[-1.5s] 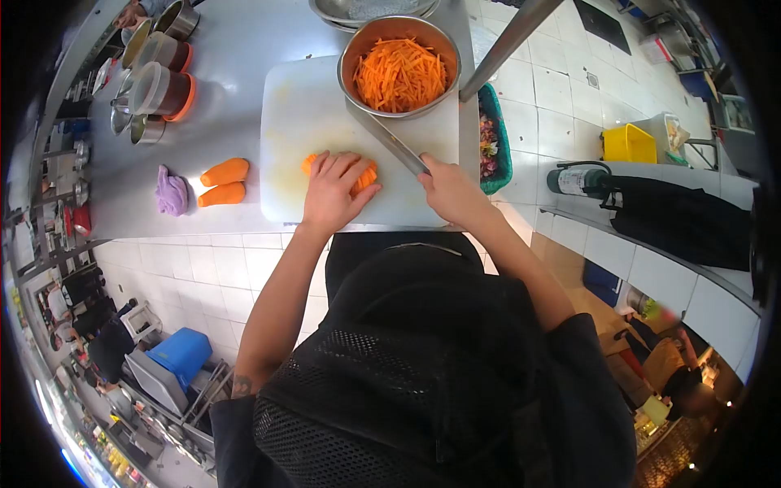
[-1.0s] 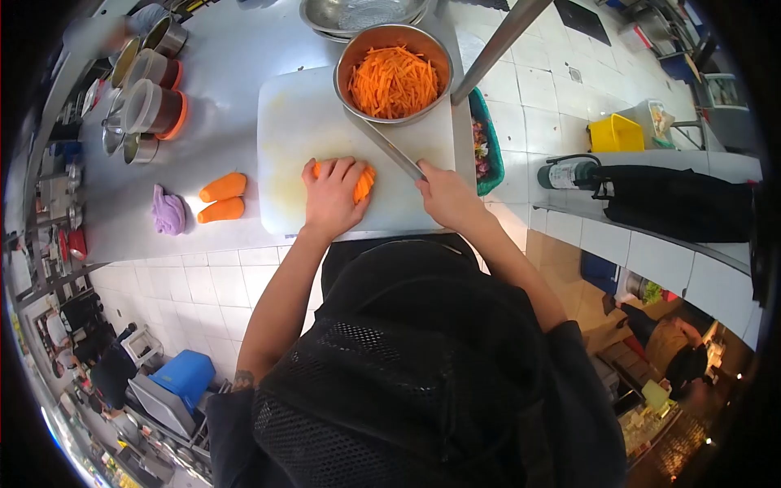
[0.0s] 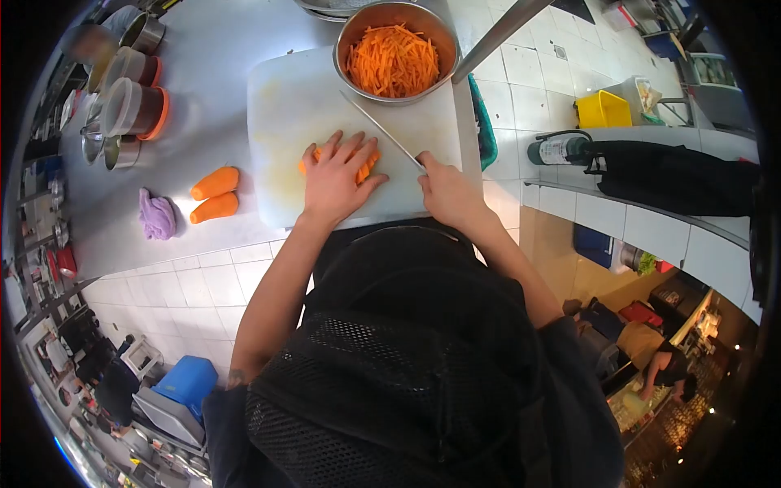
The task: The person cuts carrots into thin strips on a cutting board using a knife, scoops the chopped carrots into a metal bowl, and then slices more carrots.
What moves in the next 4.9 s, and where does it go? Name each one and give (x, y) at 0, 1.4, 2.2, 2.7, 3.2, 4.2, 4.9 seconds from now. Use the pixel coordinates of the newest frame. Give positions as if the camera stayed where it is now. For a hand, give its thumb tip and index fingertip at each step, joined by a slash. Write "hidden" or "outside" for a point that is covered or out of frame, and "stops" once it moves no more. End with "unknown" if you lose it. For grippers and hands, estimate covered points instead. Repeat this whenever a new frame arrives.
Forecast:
large kitchen knife: (388, 135) (380, 142) (367, 144) (355, 129) (352, 127) (372, 160) (371, 165)
left hand: (379, 170)/(371, 135) (360, 156)/(364, 145) (362, 156)/(362, 147) (362, 155)/(363, 144) (359, 157)/(358, 146) stops
right hand: (423, 178)/(424, 163) (428, 187)/(425, 174) (414, 189)/(411, 175) (397, 169)/(395, 156) (380, 167)/(382, 149) (412, 221)/(420, 201) (411, 224)/(419, 213)

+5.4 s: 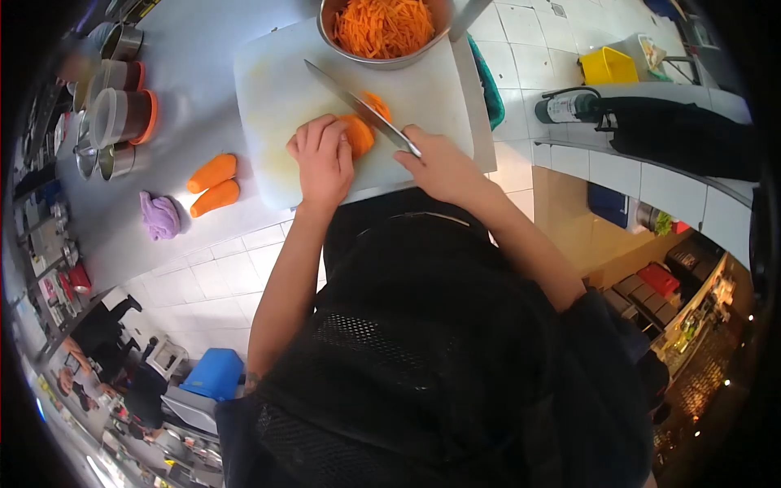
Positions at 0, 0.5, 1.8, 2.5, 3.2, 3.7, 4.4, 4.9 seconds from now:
large kitchen knife: (369, 112) (355, 66) (374, 123) (377, 112) (381, 103) (380, 101) (376, 103) (377, 109)
left hand: (347, 135)/(348, 119) (329, 137)/(328, 120) (352, 136)/(353, 124) (379, 145)/(372, 122) (375, 141)/(360, 109) (377, 137)/(371, 100) (370, 139)/(362, 114) (363, 132)/(359, 117)
right hand: (398, 152)/(408, 141) (431, 120)/(446, 93) (419, 170)/(421, 155) (414, 152)/(417, 140) (422, 144)/(423, 131) (421, 141)/(419, 132) (418, 149)/(421, 138) (416, 147)/(417, 135)

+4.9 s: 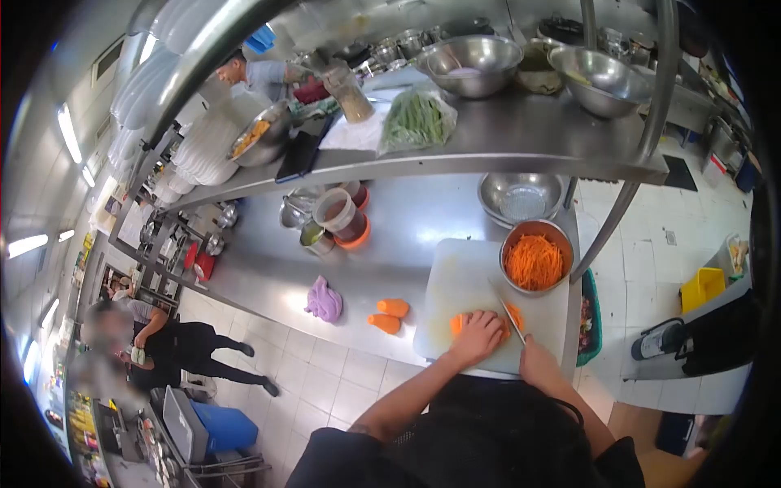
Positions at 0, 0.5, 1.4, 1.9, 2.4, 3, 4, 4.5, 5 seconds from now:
large kitchen knife: (511, 320) (512, 318) (502, 311) (498, 303) (501, 321) (520, 273) (514, 332) (502, 334) (499, 320)
left hand: (498, 331)/(500, 321) (492, 334)/(490, 325) (496, 331)/(498, 322) (498, 330)/(499, 322) (496, 328)/(497, 319) (493, 319)/(498, 305) (491, 325)/(494, 321) stops
right hand: (525, 351)/(528, 344) (527, 349)/(525, 343) (516, 344)/(522, 336) (512, 335)/(519, 330) (510, 354)/(518, 352) (564, 303)/(561, 287) (531, 372)/(534, 363) (521, 383)/(522, 371) (518, 366)/(520, 352)

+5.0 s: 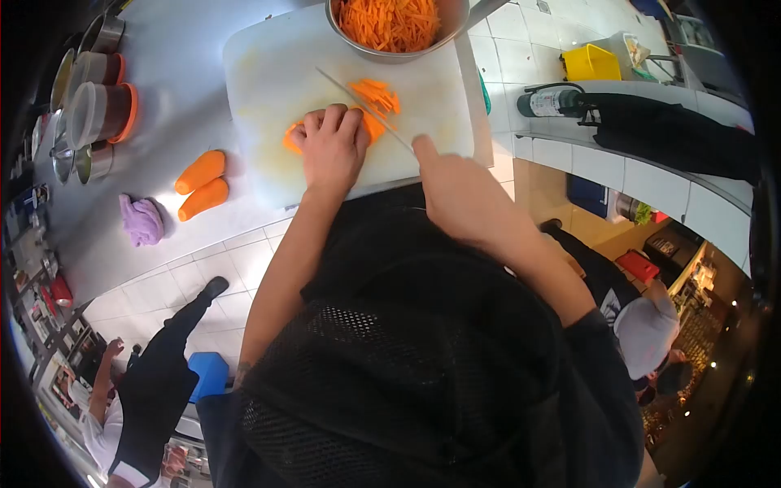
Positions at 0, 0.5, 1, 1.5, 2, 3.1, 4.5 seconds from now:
large kitchen knife: (371, 113) (366, 117) (359, 95) (425, 20) (456, 25) (419, 118) (387, 134)
left hand: (361, 123)/(356, 112) (359, 120)/(352, 112) (355, 125)/(350, 116) (462, 59)/(455, 2) (448, 67)/outside (295, 251)/(304, 237) (353, 121)/(356, 111)
right hand: (435, 178)/(428, 155) (418, 182)/(412, 158) (426, 145)/(424, 126) (505, 53)/(495, 35) (529, 65)/(526, 36) (478, 148)/(496, 141) (440, 198)/(438, 180)

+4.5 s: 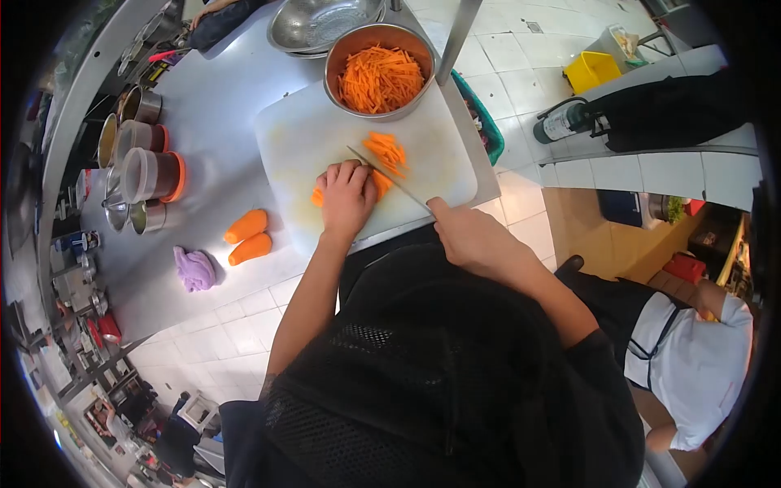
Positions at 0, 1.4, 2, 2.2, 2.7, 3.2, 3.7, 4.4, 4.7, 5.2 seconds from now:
large kitchen knife: (393, 181) (366, 155) (391, 89) (410, 91) (409, 112) (425, 135) (437, 191) (393, 190) (391, 194) (360, 160)
left hand: (369, 175)/(370, 166) (370, 177)/(366, 167) (383, 138)/(377, 100) (411, 77)/(395, 47) (319, 158)/(316, 151) (382, 97)/(371, 69) (367, 190)/(367, 182) stops
right hand: (446, 228)/(443, 213) (404, 183)/(402, 171) (467, 101)/(445, 80) (470, 95)/(449, 81) (479, 158)/(470, 125) (499, 169)/(482, 136) (463, 242)/(465, 224) (440, 246)/(434, 217) (436, 255)/(436, 234) (408, 206)/(402, 188)

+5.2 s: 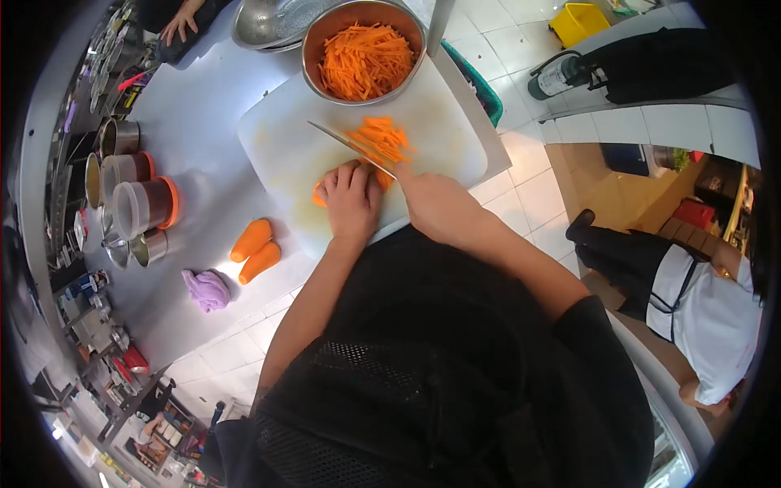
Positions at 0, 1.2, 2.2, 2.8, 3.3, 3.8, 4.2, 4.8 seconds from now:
large kitchen knife: (359, 151) (366, 156) (380, 136) (395, 168) (389, 168) stops
left hand: (373, 177)/(370, 165) (368, 198)/(362, 179) (325, 178)/(320, 174) (383, 190)/(368, 165) (394, 185)/(365, 154) (382, 183)/(364, 159) (382, 184)/(365, 159) (363, 179)/(358, 166)
right hand: (418, 192)/(409, 174) (444, 180)/(433, 166) (447, 175)/(437, 148) (447, 203)/(439, 194) (443, 214)/(436, 200) (441, 205)/(434, 193) (443, 206)/(436, 194) (440, 200)/(434, 190)

